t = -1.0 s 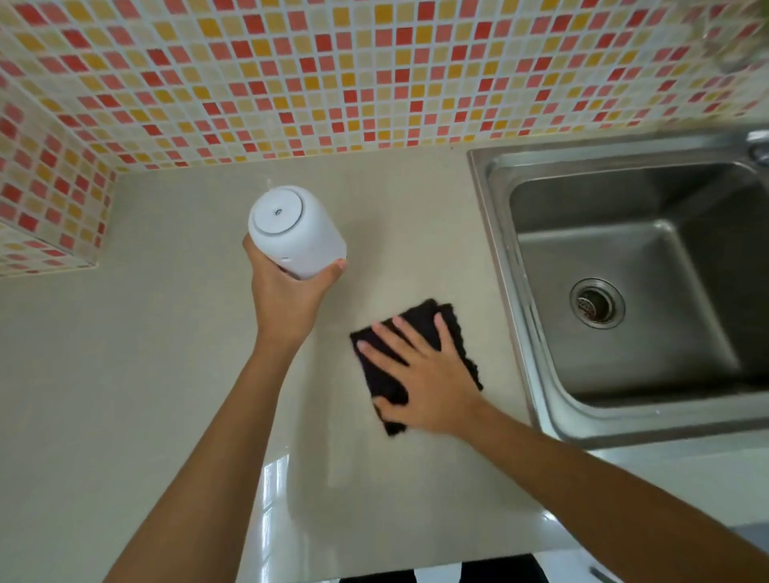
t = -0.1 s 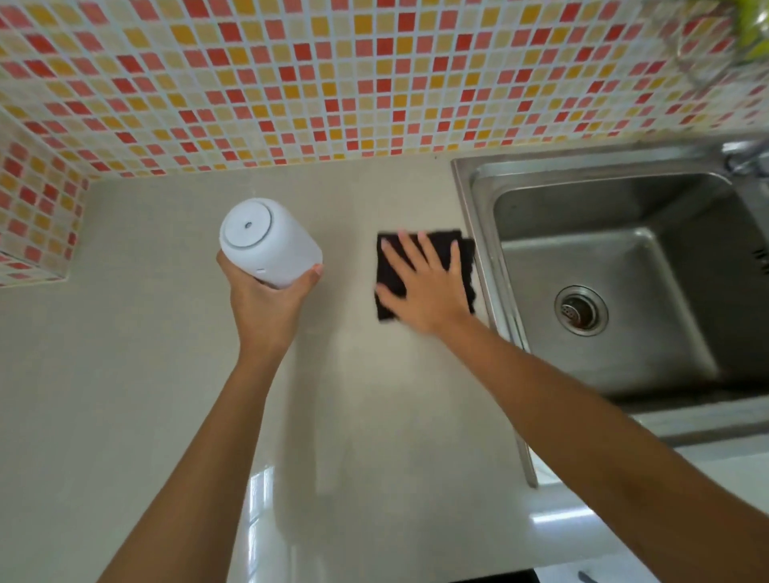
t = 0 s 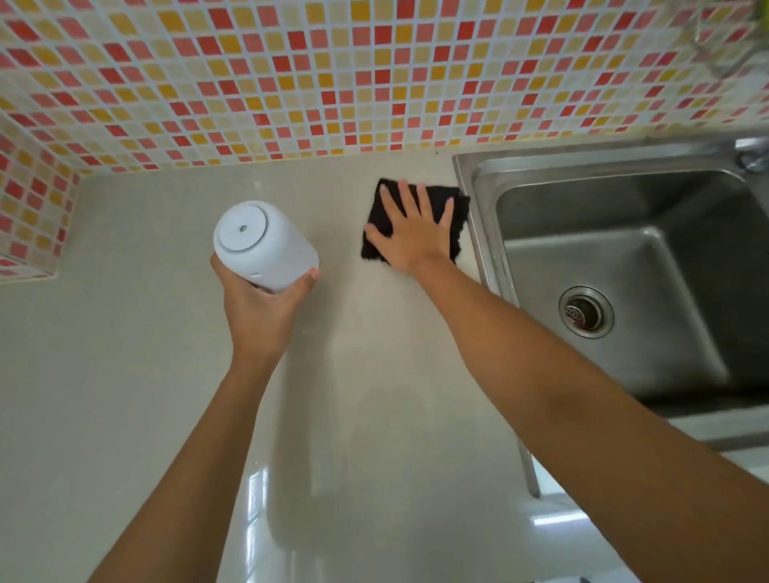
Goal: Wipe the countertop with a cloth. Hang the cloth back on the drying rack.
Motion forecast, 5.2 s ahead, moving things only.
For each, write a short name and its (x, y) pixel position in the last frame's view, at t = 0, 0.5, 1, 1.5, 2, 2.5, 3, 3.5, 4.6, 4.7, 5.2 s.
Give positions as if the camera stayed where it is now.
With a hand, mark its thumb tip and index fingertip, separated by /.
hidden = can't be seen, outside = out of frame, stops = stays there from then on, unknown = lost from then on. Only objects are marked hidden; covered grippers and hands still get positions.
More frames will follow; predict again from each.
white cylindrical humidifier: (264, 246) (297, 254) (359, 303) (379, 307) (387, 306) stops
black cloth: (416, 221) (444, 393) (534, 306) (577, 330) (610, 324) outside outside outside outside outside outside
left hand: (316, 272)/(240, 234) (348, 278)/(274, 244) (398, 331)/(335, 279) (416, 342)/(354, 279) (438, 371)/(379, 346) outside outside outside outside outside outside
right hand: (370, 230)/(388, 192) (399, 418)/(398, 361) (544, 282)/(542, 283) (600, 279)/(594, 279) (620, 279)/(618, 285) outside outside outside outside outside outside

